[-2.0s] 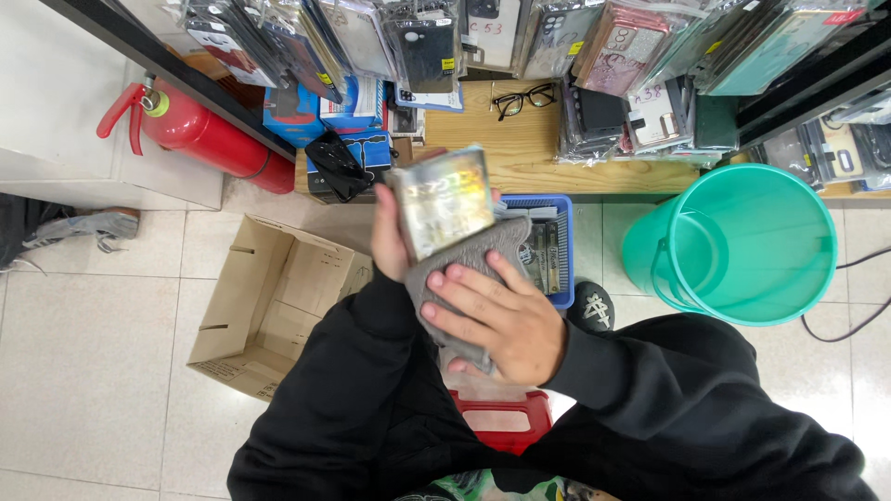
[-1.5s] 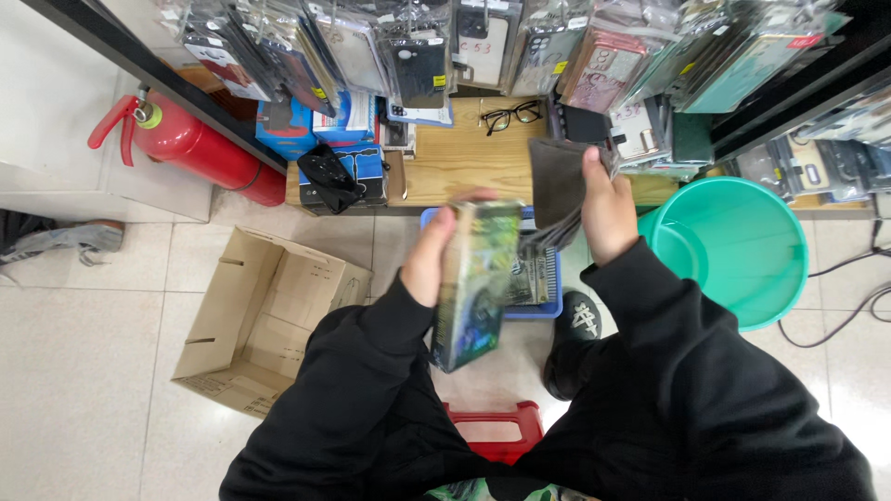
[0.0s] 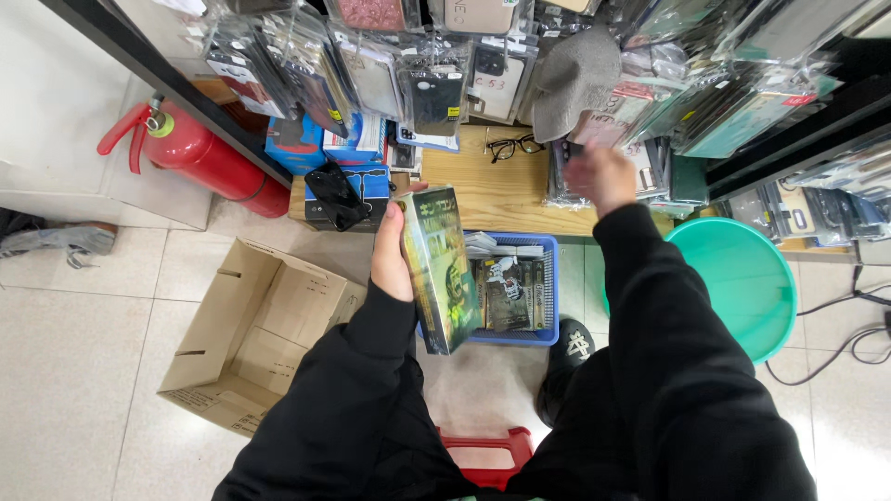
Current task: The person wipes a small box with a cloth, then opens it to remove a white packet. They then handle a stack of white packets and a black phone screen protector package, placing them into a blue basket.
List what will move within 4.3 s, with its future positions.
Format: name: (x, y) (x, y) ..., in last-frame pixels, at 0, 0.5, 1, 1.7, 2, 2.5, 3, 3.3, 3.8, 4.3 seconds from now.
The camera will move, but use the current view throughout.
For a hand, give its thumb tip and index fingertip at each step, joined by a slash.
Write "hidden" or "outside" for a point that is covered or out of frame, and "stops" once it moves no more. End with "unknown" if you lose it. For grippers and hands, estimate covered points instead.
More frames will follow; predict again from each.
small shiny green printed box: (440, 269) (449, 278) (493, 318) (548, 246) (561, 252) (547, 277) (533, 260) (524, 254) (509, 240) (536, 254)
left hand: (394, 203)/(428, 181) (408, 204)/(452, 181) (494, 259)/(524, 222) (418, 208)/(411, 203) (558, 305)/(531, 197) (530, 309)/(524, 226) (507, 292)/(534, 238) (504, 288)/(508, 210) (511, 285)/(477, 192) (508, 296)/(521, 213)
right hand: (589, 139)/(583, 158) (599, 241)/(606, 241) (527, 296)/(523, 260) (570, 241)/(591, 219) (567, 258)/(584, 241) (607, 254)/(596, 250) (578, 300)/(565, 270) (553, 303)/(557, 282) (565, 297)/(565, 295) (547, 293)/(551, 282)

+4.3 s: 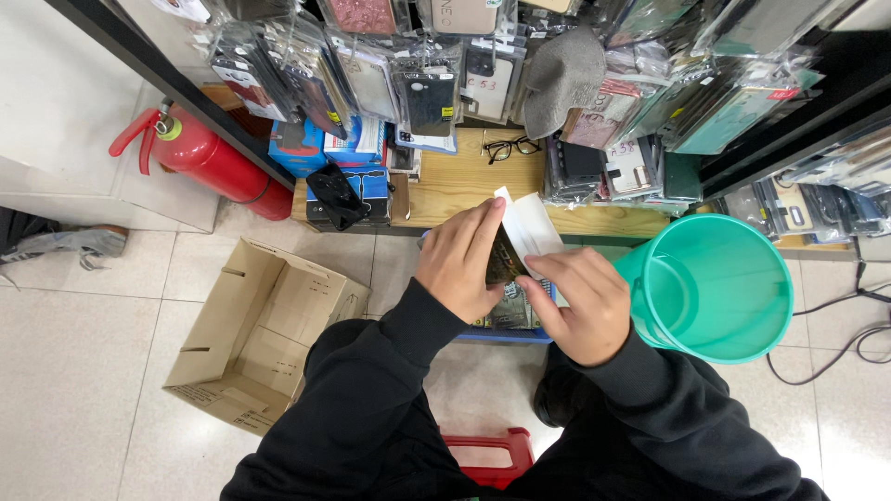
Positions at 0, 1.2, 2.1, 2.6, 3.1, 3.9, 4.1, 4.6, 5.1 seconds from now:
small shiny green printed box: (515, 239) (525, 201) (518, 186) (469, 181) (437, 174) (419, 169) (386, 132) (434, 146) (453, 198)
stack of white packets: hidden hidden hidden (525, 239) (534, 217) (570, 185) (614, 164) (619, 169) (614, 179)
left hand: (494, 284)/(501, 200) (482, 235)/(479, 212) (520, 192)/(489, 165) (433, 155)/(396, 143) (354, 148)/(348, 147) (356, 137)/(363, 152) (315, 135)/(332, 154) (401, 190)/(395, 187) (420, 241)/(415, 217)
right hand: (523, 274)/(526, 262) (603, 206)/(620, 215) (567, 217)/(506, 224) (548, 211)/(509, 209) (540, 214)/(525, 200) (617, 184)/(621, 179) (664, 170)/(668, 170) (669, 174)/(676, 178) (664, 180)/(669, 187)

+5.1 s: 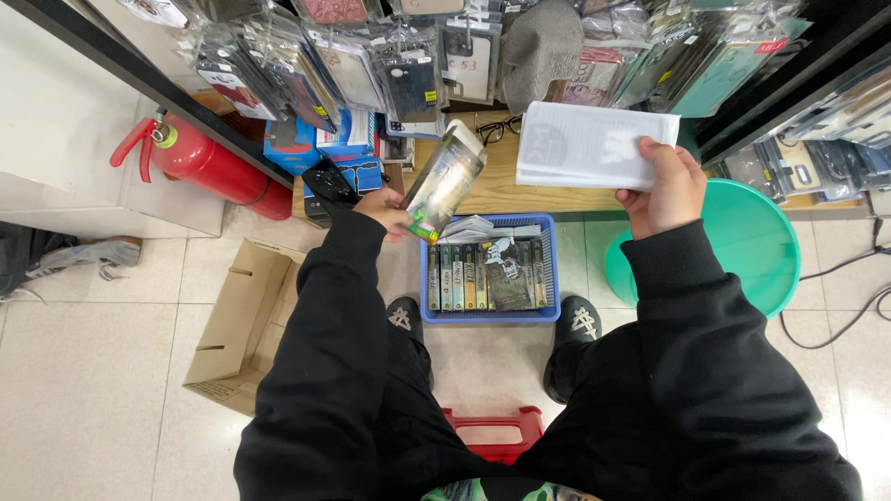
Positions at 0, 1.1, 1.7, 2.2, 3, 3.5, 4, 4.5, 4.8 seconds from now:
small shiny green printed box: (443, 181) (454, 275) (456, 269) (453, 287) hidden hidden hidden hidden hidden
stack of white packets: (596, 146) (570, 159) (564, 161) (541, 222) (484, 198) (486, 208) (489, 194) (490, 185) (500, 189)
left hand: (412, 225)/(407, 203) (446, 304)/(438, 304) (467, 297)/(431, 283) (531, 186)/(544, 204) (476, 235)/(463, 181) (471, 216)/(481, 186) (430, 189)/(472, 176) (464, 210)/(480, 191) (482, 228)/(489, 196)
right hand: (645, 143)/(652, 150) (610, 147)/(620, 155) (603, 149)/(611, 153) (572, 189)/(572, 166) (487, 189)/(487, 194) (496, 193)/(487, 213) (476, 225)/(487, 214) (483, 224)/(501, 210) (498, 205)/(505, 212)

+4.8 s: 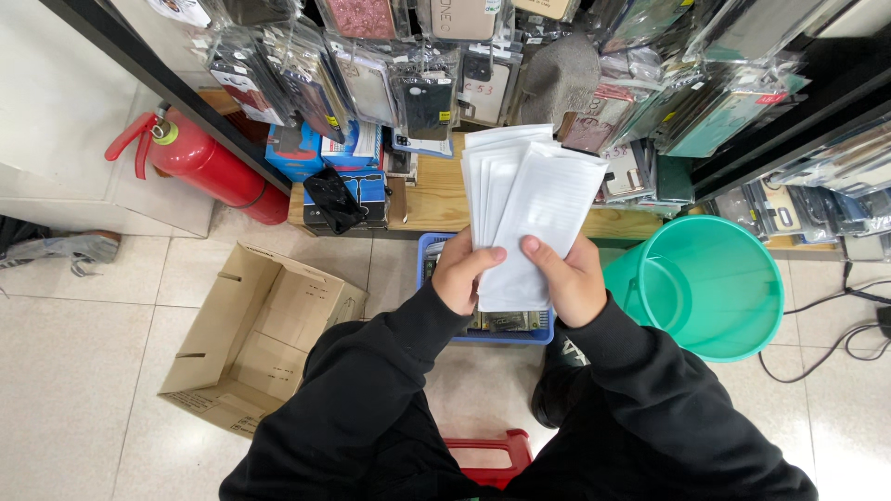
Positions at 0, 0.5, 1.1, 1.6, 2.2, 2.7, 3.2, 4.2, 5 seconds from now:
stack of white packets: (529, 217) (518, 209) (510, 205) (523, 197) (519, 195) (518, 192) (514, 189) (513, 190) (503, 191)
left hand: (509, 254)/(515, 222) (507, 239)/(491, 207) (470, 218)/(462, 196) (471, 223)/(472, 205) (481, 223)/(470, 204) (480, 219)/(464, 197) (489, 227)/(452, 189) (458, 218)/(438, 188) (458, 209)/(433, 184)
right hand: (528, 232)/(532, 240) (533, 225)/(531, 235) (540, 216)/(531, 221) (570, 203)/(553, 207) (568, 206)/(551, 208) (579, 202)/(562, 205) (584, 196)/(564, 196) (582, 202)/(564, 203) (575, 205)/(556, 203)

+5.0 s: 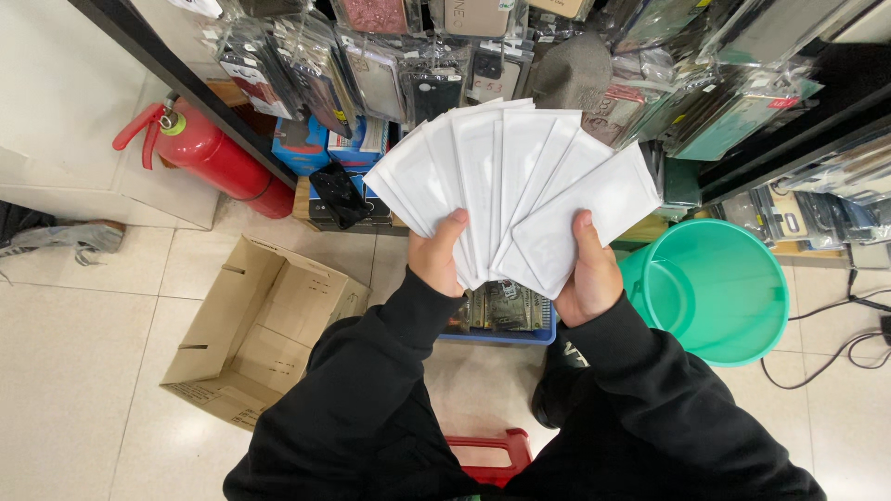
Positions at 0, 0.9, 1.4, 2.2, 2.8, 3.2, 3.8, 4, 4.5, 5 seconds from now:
stack of white packets: (512, 189) (510, 184) (510, 179) (501, 231) (488, 238) (411, 375) (410, 439) (439, 349) (513, 254) (508, 282)
left hand: (467, 207)/(442, 181) (443, 202)/(432, 181) (432, 197)/(433, 168) (516, 234)/(503, 204) (472, 265)/(458, 204) (381, 403)/(373, 336) (408, 467)/(393, 410) (454, 384)/(420, 331) (511, 229)/(493, 211) (480, 239)/(463, 222)
right hand: (585, 205)/(566, 203) (594, 203)/(573, 201) (598, 198)/(577, 198) (503, 261)/(533, 233) (481, 290)/(489, 257) (407, 421)/(411, 341) (399, 444)/(401, 393) (423, 386)/(425, 340) (496, 251)/(512, 244) (493, 275)/(508, 272)

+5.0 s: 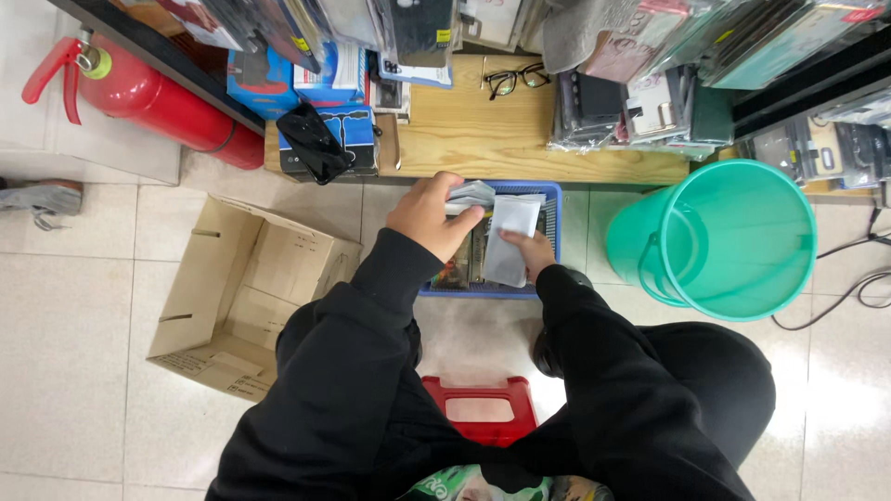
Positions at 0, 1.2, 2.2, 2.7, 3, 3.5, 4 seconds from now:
stack of white packets: (511, 239) (526, 251) (510, 239) (511, 244) (512, 237) (512, 234) (518, 238)
left hand: (481, 206)/(460, 183) (489, 222)/(472, 200) (491, 225)/(473, 207) (505, 240)/(486, 245) (502, 237)/(473, 242) (522, 251)/(502, 238) (495, 251)/(478, 239)
right hand: (494, 234)/(511, 228) (509, 259)/(517, 241) (495, 236)/(510, 236) (494, 242)/(515, 239) (501, 223)/(519, 227) (504, 228)/(525, 222) (530, 235)/(547, 238)

